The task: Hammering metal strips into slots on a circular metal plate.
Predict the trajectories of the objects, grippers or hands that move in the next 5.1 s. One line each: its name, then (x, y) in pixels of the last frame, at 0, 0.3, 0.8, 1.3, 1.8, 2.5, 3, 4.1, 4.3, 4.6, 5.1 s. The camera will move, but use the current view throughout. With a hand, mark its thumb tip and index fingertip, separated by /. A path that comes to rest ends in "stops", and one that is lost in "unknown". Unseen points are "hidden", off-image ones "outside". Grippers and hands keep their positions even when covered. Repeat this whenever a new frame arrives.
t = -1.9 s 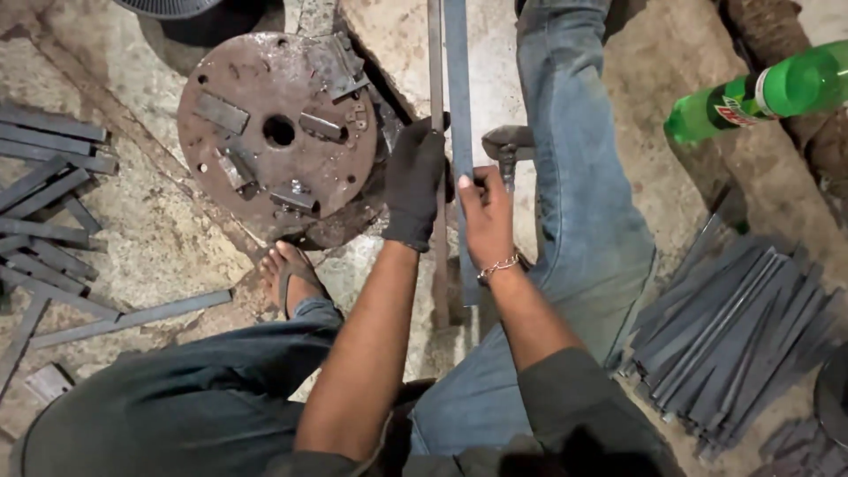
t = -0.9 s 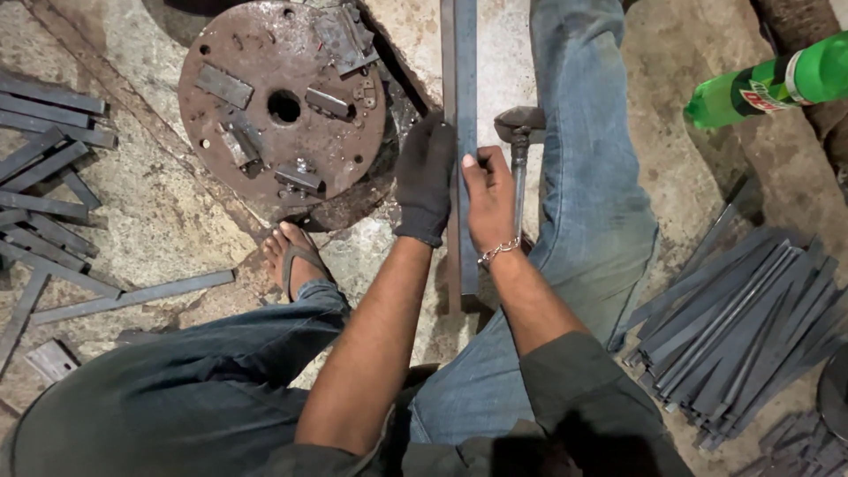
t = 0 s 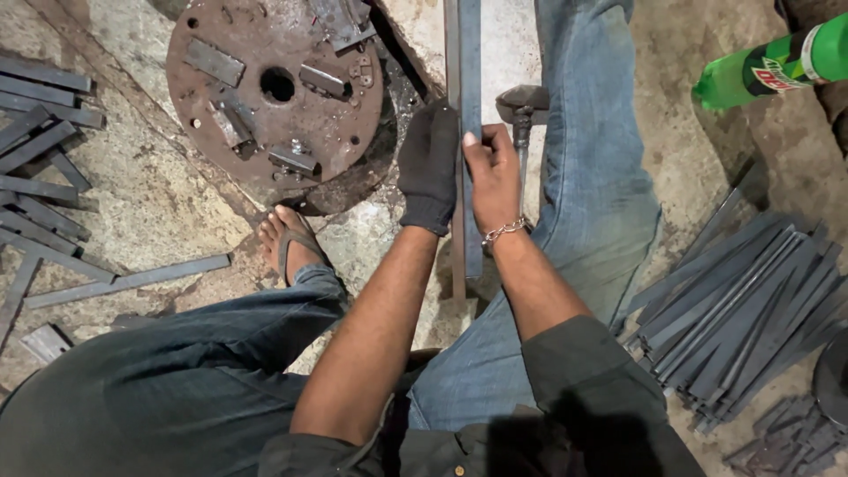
flat blue-grey metal strip: (472, 114) (503, 110) (471, 124) (459, 129) (460, 126) (431, 159) (432, 159) (319, 85) (315, 93) (309, 101) (314, 110)
thin rusty straightedge bar: (456, 133) (446, 140) (445, 143) (442, 143) (442, 144) (411, 160) (407, 187) (372, 221) stops
metal-handled hammer: (521, 143) (521, 143) (521, 143) (521, 143) (521, 143) (521, 143) (521, 143) (521, 143) (521, 143) (456, 122) (366, 131)
left hand: (444, 114)/(447, 106) (438, 108)/(437, 103) (441, 112)/(439, 103) (435, 118)/(431, 106) (439, 123)/(437, 114) (410, 149)/(406, 143) (407, 173)/(402, 174) (293, 176)/(278, 170) (295, 184)/(289, 194) (299, 178)/(295, 183) (300, 185)/(296, 188)
right hand: (467, 138)/(469, 147) (499, 134)/(502, 116) (468, 142)/(469, 146) (459, 143)/(460, 152) (462, 141)/(459, 148) (432, 160)/(436, 157) (432, 163)/(441, 164) (328, 110)/(318, 108) (327, 104)/(316, 94) (480, 154)/(522, 136) (437, 172)/(451, 167)

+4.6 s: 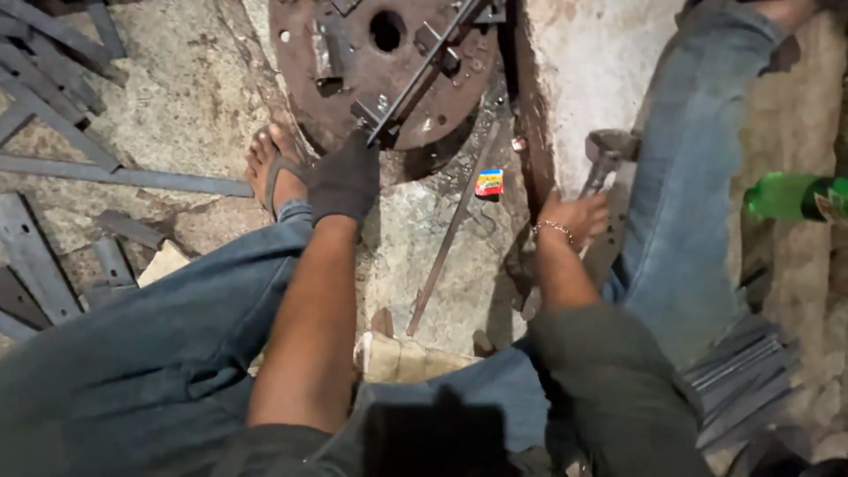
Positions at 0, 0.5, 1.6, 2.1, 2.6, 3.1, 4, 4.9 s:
metal-handled hammer: (595, 180) (537, 157) (460, 138) (428, 150) (443, 117) (439, 129) (484, 118) (452, 158)
left hand: (379, 146)/(367, 145) (374, 151)/(364, 149) (364, 144)/(360, 146) (371, 158)/(358, 163) (363, 161)/(348, 162) (381, 131)/(371, 131) (367, 154)/(357, 160) (376, 137)/(372, 139)
right hand: (556, 191)/(606, 193) (521, 200)/(534, 199) (456, 192)/(475, 193) (442, 202)/(468, 201) (445, 174)/(469, 172) (440, 184)/(467, 181) (453, 182)/(481, 162) (450, 229)/(474, 213)

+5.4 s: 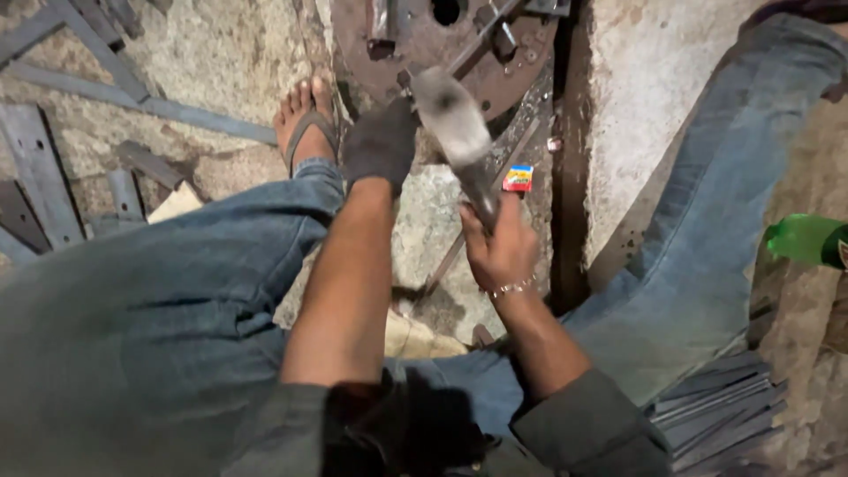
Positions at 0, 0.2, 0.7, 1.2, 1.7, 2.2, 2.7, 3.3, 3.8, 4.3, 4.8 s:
flat blue-grey metal strip: (477, 44) (478, 55) (462, 60) (444, 67) (455, 54) (483, 34) (483, 31) (459, 53) (444, 64) (459, 48) (501, 15)
metal-handled hammer: (461, 139) (510, 116) (489, 109) (544, 87) (547, 87) (510, 110) (535, 86) (470, 123) (471, 90) (542, 95) (653, 165)
left hand: (408, 119)/(405, 119) (410, 125)/(400, 125) (390, 140)/(377, 140) (372, 150)/(358, 153) (384, 127)/(372, 133) (418, 94)/(408, 88) (406, 95)/(402, 76) (391, 133)/(377, 134) (380, 153)/(363, 155) (394, 136)/(378, 137) (477, 124)/(468, 125)
right hand: (464, 210)/(487, 200) (483, 176)/(512, 166) (476, 173)/(504, 162) (500, 156)/(529, 147) (499, 174)/(524, 167) (490, 193)/(512, 188) (505, 172)/(523, 170) (471, 197)/(492, 182) (470, 176)/(494, 167) (507, 161)/(532, 172) (624, 193)/(665, 178)

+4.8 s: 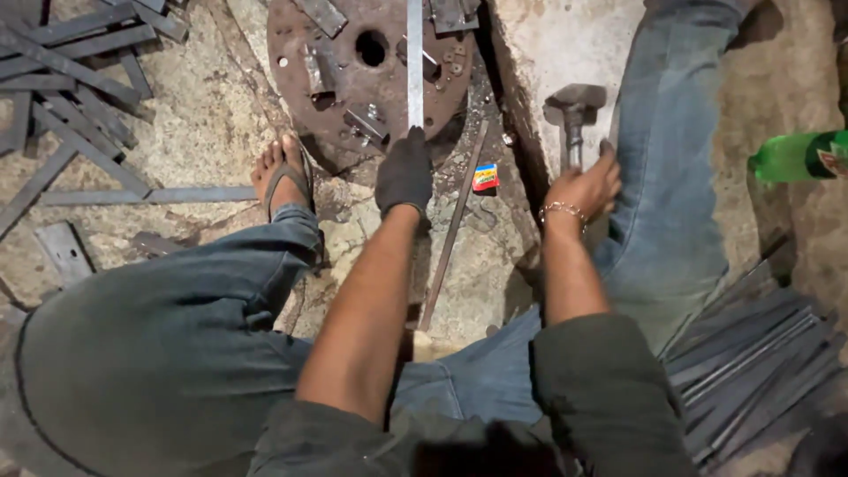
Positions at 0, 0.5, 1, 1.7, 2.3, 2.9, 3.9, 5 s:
flat blue-grey metal strip: (415, 46) (578, 103) (630, 182) (571, 185) (563, 179) (562, 177) (572, 169) (564, 170)
thin rusty straightedge bar: (454, 223) (454, 223) (465, 216) (527, 157) (550, 152) (543, 173) (548, 180) (539, 180)
metal-handled hammer: (574, 135) (618, 146) stops
left hand: (421, 141)/(417, 144) (535, 226)/(539, 210) (477, 229)/(455, 222) (538, 151)/(529, 142) (558, 139)/(555, 132) (556, 136)/(553, 128) (566, 142)/(563, 138) (554, 133)/(547, 126)
right hand: (577, 169)/(608, 146) (588, 121)/(555, 136) (629, 197)/(633, 193) (579, 178)/(574, 182) (568, 174)/(566, 185) (568, 172)/(565, 182) (574, 164)/(573, 168) (567, 163)/(562, 173)

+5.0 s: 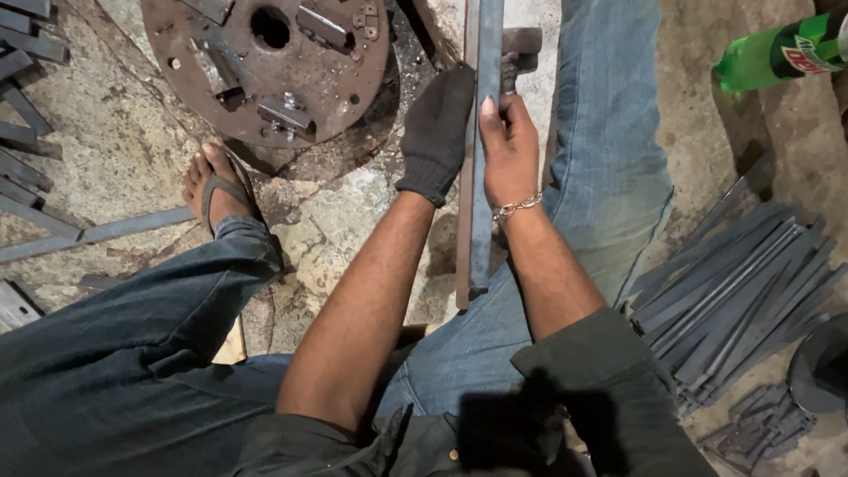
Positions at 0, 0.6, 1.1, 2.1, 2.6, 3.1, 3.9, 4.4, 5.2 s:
flat blue-grey metal strip: (486, 113) (503, 111) (511, 101) (491, 107) (492, 107) (493, 105) (515, 141) (491, 110) (475, 114)
thin rusty straightedge bar: (468, 130) (465, 129) (454, 120) (471, 126) (474, 127) (475, 126) (457, 134) (443, 131) (456, 134)
left hand: (465, 76)/(463, 71) (470, 76)/(469, 66) (441, 61)/(461, 66) (469, 78)/(474, 79) (470, 83)/(475, 87) (469, 83)/(473, 79) (453, 65)/(474, 82) (433, 55)/(459, 63) (451, 71)/(457, 70)
right hand: (485, 104)/(487, 117) (513, 99)/(501, 100) (526, 98)/(498, 89) (493, 97)/(493, 102) (495, 98)/(495, 103) (496, 92)/(495, 103) (539, 104)/(522, 104) (502, 105)/(485, 118) (478, 103)/(475, 123)

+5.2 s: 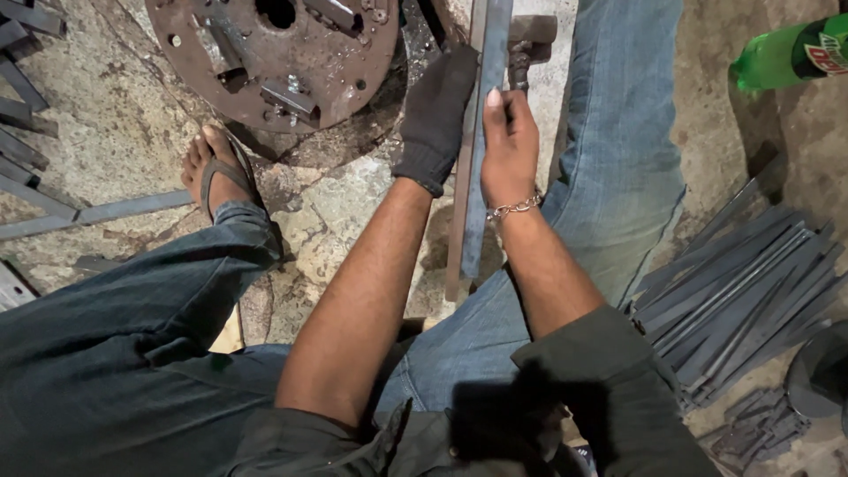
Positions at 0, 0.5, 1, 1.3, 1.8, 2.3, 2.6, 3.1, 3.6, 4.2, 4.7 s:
flat blue-grey metal strip: (488, 106) (484, 106) (480, 104) (481, 101) (506, 106) (486, 116) (465, 115) (349, 64) (308, 52) (318, 29) (313, 36)
thin rusty straightedge bar: (468, 126) (466, 127) (461, 125) (459, 124) (482, 131) (400, 161) (389, 153) (355, 169) stops
metal-handled hammer: (521, 66) (521, 66) (521, 66) (521, 66) (521, 66) (521, 66) (521, 66) (521, 66) (521, 66) (490, 82) (339, 97)
left hand: (467, 61)/(471, 60) (464, 61)/(469, 60) (460, 66)/(456, 50) (456, 56)/(458, 54) (492, 66)/(495, 64) (417, 154)/(402, 164) (412, 169)/(397, 168) (301, 150)/(302, 178) (289, 136)/(284, 142) (291, 121)/(282, 120) (283, 138)/(279, 139)
right hand: (492, 95)/(487, 116) (488, 100)/(484, 120) (482, 96)/(478, 110) (484, 95)/(478, 110) (512, 94)/(504, 113) (486, 106)/(487, 125) (461, 108)/(466, 124) (342, 39)/(362, 46) (322, 40)/(341, 34) (484, 117)/(505, 105) (349, 147)/(373, 130)

